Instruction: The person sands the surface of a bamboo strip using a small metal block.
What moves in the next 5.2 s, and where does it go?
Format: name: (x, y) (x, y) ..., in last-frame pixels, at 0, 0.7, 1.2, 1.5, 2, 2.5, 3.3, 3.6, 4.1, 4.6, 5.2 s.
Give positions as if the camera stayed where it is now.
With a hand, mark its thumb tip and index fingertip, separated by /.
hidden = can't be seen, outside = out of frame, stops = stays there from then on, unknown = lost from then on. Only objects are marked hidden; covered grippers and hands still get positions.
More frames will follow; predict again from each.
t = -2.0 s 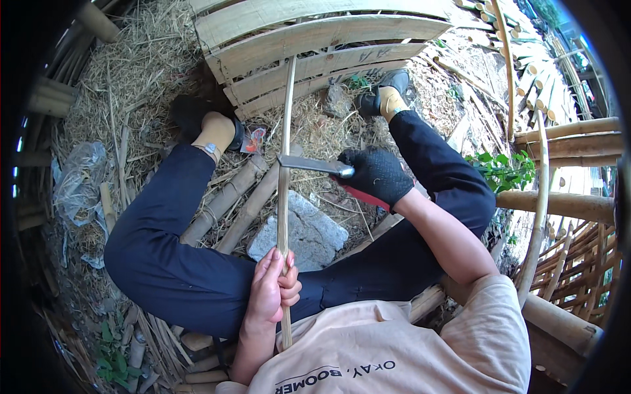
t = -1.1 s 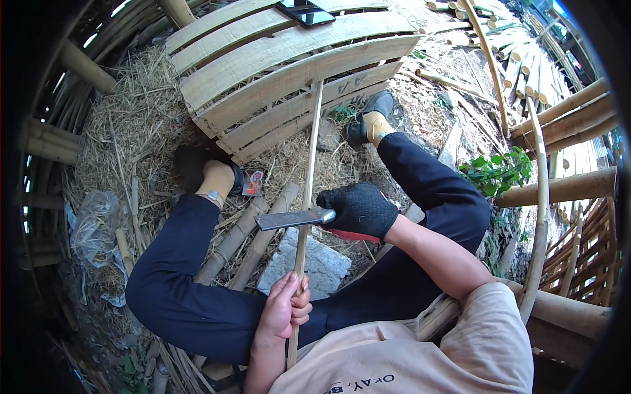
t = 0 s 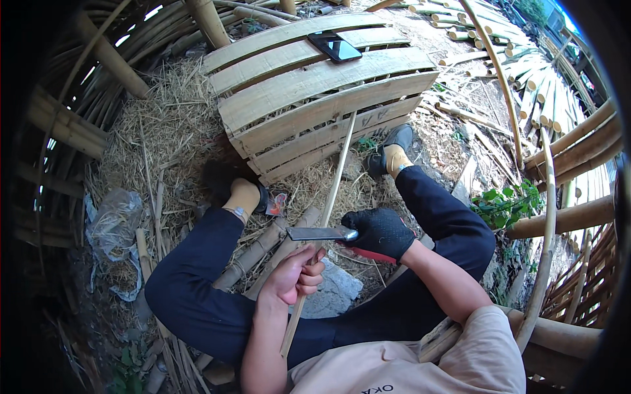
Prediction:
thin bamboo strip: (323, 227) (316, 223) (322, 225) (311, 220) (317, 222) (318, 221) (333, 227) stops
flat-bladed metal knife: (340, 234) (343, 231) (347, 233) (344, 234) (347, 230) (345, 226) (345, 232) (345, 236) (345, 231) (380, 187) (351, 241)
left hand: (313, 243)/(317, 258) (305, 238)/(302, 253) (313, 244)/(310, 258) (305, 240)/(298, 252) (312, 235)/(314, 244) (315, 244)/(319, 253) (311, 279)/(321, 298) (319, 281)/(323, 299) stops
right hand: (343, 240)/(350, 231) (345, 240)/(353, 229) (347, 241)/(348, 226) (345, 242)/(349, 228) (347, 240)/(352, 224) (348, 234)/(356, 225) (345, 240)/(354, 235) (351, 240)/(355, 235) (360, 232)/(358, 229) (381, 193)/(387, 190) (360, 246)/(367, 238)

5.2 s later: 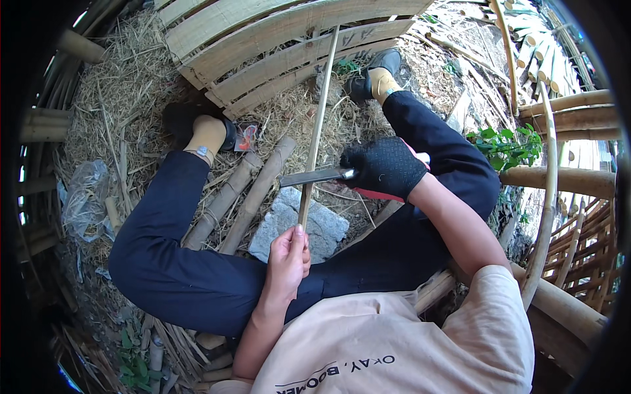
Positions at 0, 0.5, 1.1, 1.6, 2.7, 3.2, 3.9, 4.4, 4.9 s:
flat-bladed metal knife: (335, 174) (329, 181) (328, 167) (348, 123) (337, 168) (355, 112) (338, 161) (354, 122) (337, 170)
right hand: (346, 180)/(353, 170) (340, 180)/(341, 173) (345, 169)/(342, 163) (362, 128)/(362, 127) (359, 172)/(367, 162) (375, 123)/(376, 120) (349, 169)/(358, 162) (365, 130)/(372, 129) (348, 174)/(355, 166)

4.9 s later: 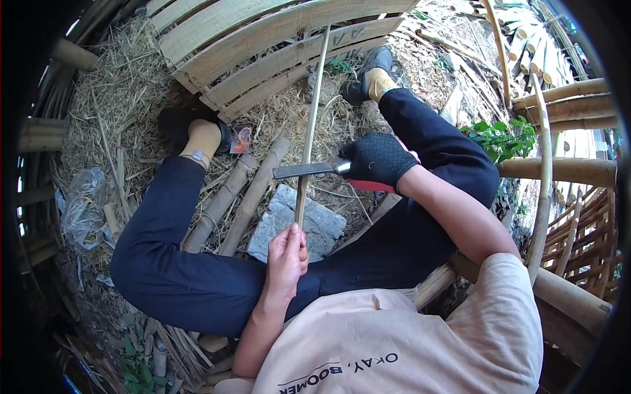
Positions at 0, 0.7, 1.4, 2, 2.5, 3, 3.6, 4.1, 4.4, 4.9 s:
flat-bladed metal knife: (331, 167) (359, 111) (328, 162) (353, 125) (327, 158) (345, 123) (334, 137) (340, 153) (332, 160) (340, 129)
right hand: (343, 172)/(349, 164) (374, 119)/(375, 116) (354, 163)/(352, 161) (361, 132)/(370, 127) (352, 161)/(351, 158) (361, 131)/(364, 128) (357, 140)/(355, 139) (347, 158)/(358, 151) (354, 164)/(354, 160) (363, 133)/(362, 131)

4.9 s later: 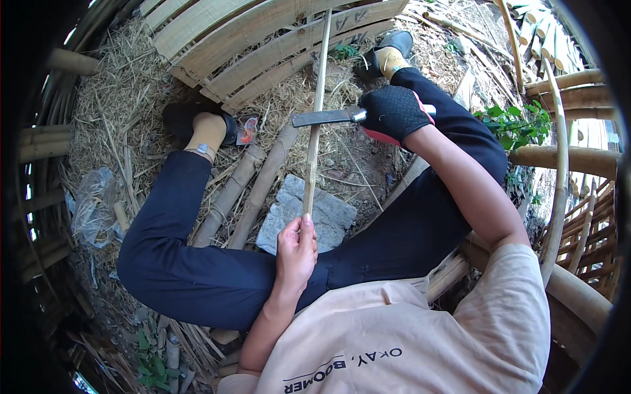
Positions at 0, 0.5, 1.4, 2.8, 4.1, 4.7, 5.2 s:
flat-bladed metal knife: (347, 115) (336, 151) (339, 144) (336, 160) (342, 129) (361, 105) (337, 148)
right hand: (371, 119)/(371, 117) (359, 150)/(360, 143) (350, 151)/(357, 141) (362, 163)/(362, 159) (368, 134)/(367, 132) (374, 108)/(380, 105) (356, 152)/(363, 149)

